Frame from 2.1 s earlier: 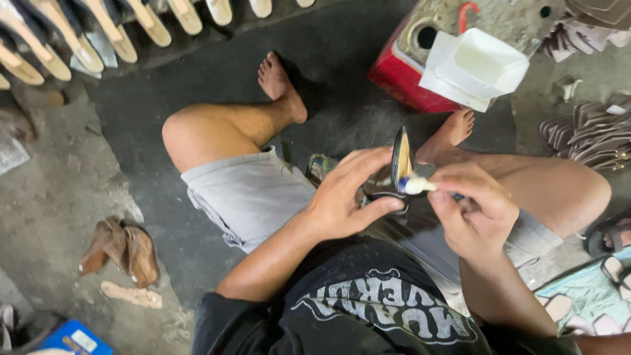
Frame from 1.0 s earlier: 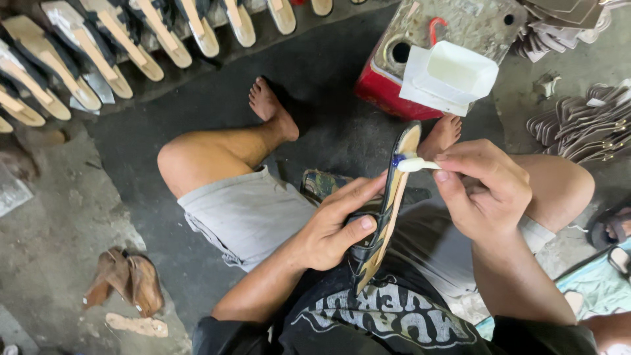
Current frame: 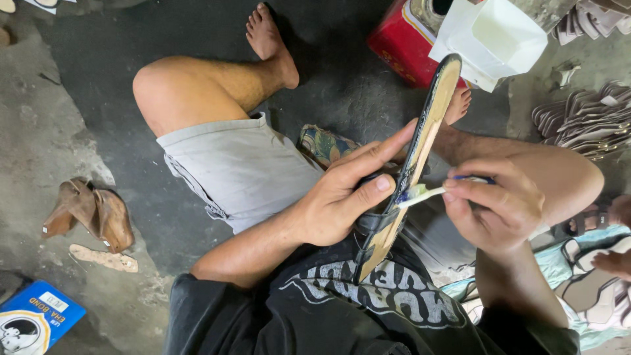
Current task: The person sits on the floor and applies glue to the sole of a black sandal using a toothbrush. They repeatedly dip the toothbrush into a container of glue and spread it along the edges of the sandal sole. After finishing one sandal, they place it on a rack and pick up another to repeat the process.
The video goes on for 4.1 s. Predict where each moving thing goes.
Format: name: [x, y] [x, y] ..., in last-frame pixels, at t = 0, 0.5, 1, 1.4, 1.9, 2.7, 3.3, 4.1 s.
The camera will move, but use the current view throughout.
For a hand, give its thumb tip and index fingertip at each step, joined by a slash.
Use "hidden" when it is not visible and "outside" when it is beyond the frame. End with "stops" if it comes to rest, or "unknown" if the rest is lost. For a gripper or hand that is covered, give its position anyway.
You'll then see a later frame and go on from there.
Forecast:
white and blue toothbrush: [442, 189] [440, 194] [441, 188] [447, 202] [444, 193] [440, 180] [436, 198] [439, 216]
black sandal with tan sole: [409, 173] [408, 167] [410, 157] [414, 151] [392, 149] [397, 138] stops
left hand: [393, 184]/[406, 130] [395, 180]/[401, 122] [395, 178]/[396, 119] [393, 172]/[396, 114] [367, 151]/[363, 125] [387, 191]/[386, 184] [385, 193]/[384, 186] [385, 188]/[387, 180]
right hand: [450, 184]/[457, 180] [449, 190]/[456, 185] [445, 190]/[451, 185] [462, 198]/[466, 192] [531, 45]/[525, 40] [440, 184]/[443, 176] [439, 195]/[443, 189] [443, 211]/[448, 201]

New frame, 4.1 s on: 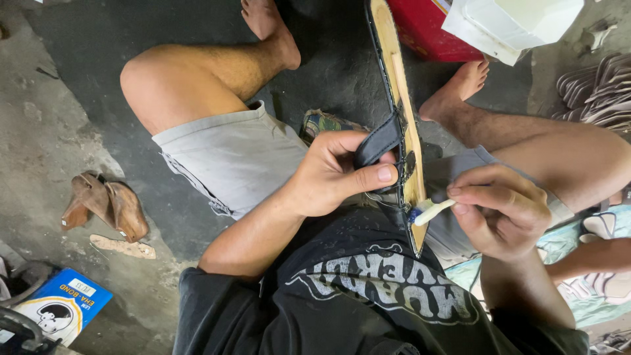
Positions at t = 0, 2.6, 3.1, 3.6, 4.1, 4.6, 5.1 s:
white and blue toothbrush: [450, 202] hidden outside outside outside [627, 90] [516, 172]
left hand: [388, 175]/[391, 167] [375, 28]/outside [315, 92]/[297, 76] outside unknown

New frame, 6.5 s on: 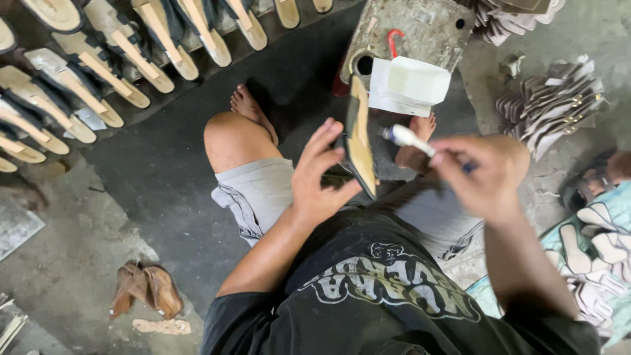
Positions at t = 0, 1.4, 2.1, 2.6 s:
white and blue toothbrush: [430, 150] [415, 189] [415, 193] [421, 185]
black sandal with tan sole: [359, 138] [389, 175] [386, 180] [387, 193]
left hand: [367, 178]/[339, 151] [382, 221]/[367, 172] [381, 229]/[364, 158] [376, 234]/[372, 145]
right hand: [439, 155]/[437, 143] [416, 189]/[420, 181] [418, 189]/[423, 184] [428, 179]/[432, 177]

